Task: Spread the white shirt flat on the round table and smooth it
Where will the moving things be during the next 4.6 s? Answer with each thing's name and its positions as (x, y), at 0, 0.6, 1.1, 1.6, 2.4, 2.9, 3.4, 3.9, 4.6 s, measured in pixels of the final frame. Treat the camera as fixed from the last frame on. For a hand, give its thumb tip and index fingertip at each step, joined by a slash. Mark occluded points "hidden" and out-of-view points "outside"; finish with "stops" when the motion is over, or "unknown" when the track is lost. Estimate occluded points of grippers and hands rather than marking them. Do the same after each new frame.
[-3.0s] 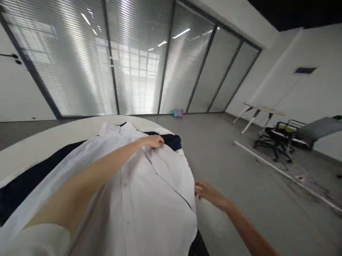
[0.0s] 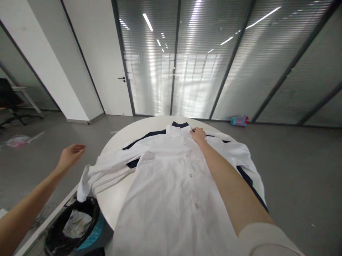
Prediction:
white button-up shirt: (184, 181) (187, 174) (185, 178) (181, 171) (174, 159) (175, 161) (177, 162) (179, 168) (175, 159)
right hand: (191, 131)/(193, 130) (194, 126)/(194, 127) (194, 150)/(198, 143) unknown

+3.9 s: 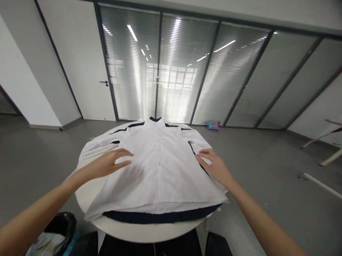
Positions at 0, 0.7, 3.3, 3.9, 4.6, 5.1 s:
left hand: (130, 162)/(133, 157) (146, 133)/(145, 129) (96, 135)/(91, 139) (141, 149)/(142, 146) stops
right hand: (196, 157)/(194, 157) (191, 135)/(194, 133) (201, 138)/(207, 142) (201, 136)/(202, 139) (213, 147)/(211, 151) (207, 151)/(206, 154)

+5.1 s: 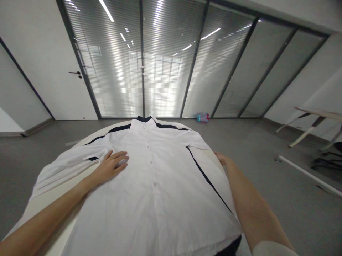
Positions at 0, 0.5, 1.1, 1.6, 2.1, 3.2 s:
left hand: (127, 164)/(129, 159) (127, 177)/(130, 167) (140, 152)/(137, 143) (103, 150)/(107, 145) (69, 160)/(67, 157) (52, 168)/(46, 168)
right hand: (206, 153)/(205, 156) (213, 145)/(211, 143) (152, 146)/(154, 139) (190, 141)/(191, 136) (200, 143)/(204, 141) (201, 143)/(204, 142)

